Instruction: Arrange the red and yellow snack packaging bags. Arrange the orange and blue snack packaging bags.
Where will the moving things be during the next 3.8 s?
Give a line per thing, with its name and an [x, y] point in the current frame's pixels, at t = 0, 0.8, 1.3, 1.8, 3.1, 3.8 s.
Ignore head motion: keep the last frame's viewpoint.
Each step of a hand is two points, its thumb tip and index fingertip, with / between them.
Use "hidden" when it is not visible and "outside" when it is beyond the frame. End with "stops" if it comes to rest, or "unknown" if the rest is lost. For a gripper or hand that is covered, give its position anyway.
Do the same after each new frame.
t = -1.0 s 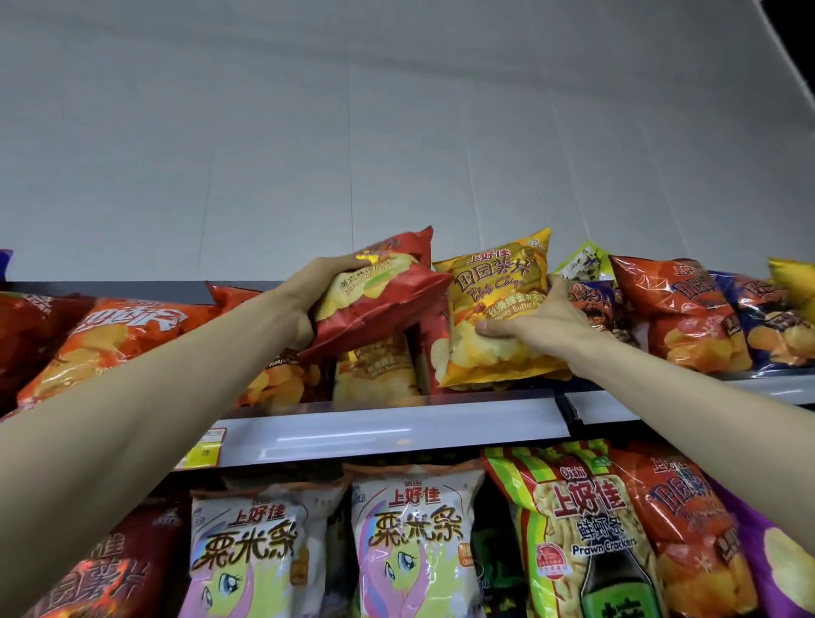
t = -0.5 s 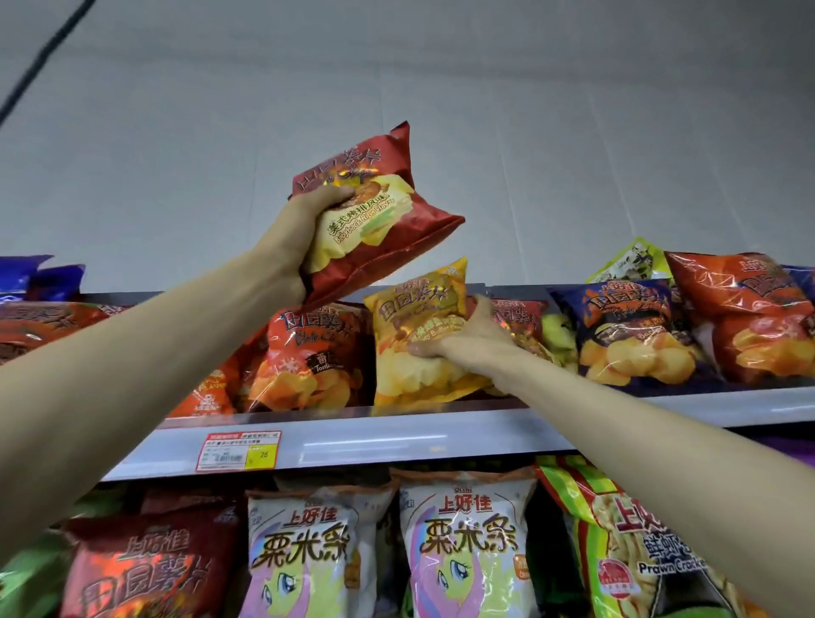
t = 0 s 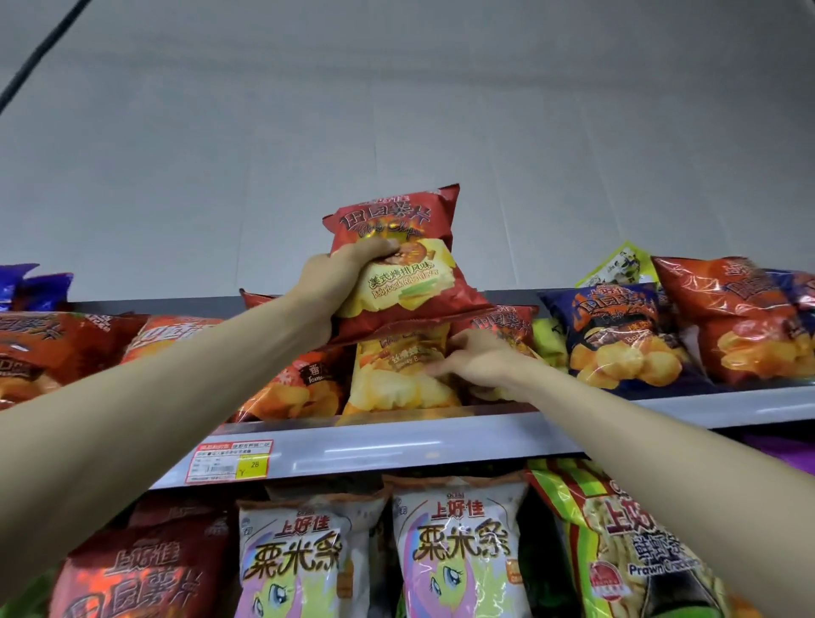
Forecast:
red chip bag: [401, 264] [509, 339] [513, 342] [500, 337] stops
orange tomato chip bag: [733, 321] [733, 321] [733, 321] [733, 321] [746, 315] [703, 193]
blue barbecue chip bag: [802, 303] [802, 303] [802, 303] [802, 303] outside outside
left hand: [399, 248]/[382, 270] [530, 331]/[452, 315] [543, 322]/[498, 283] [734, 340]/[693, 348] [792, 300]/[729, 302] [770, 168]/[686, 183]
right hand: [422, 367]/[444, 355] [615, 380]/[610, 362] [656, 372]/[659, 368] [775, 343]/[757, 339] outside outside/[793, 299]

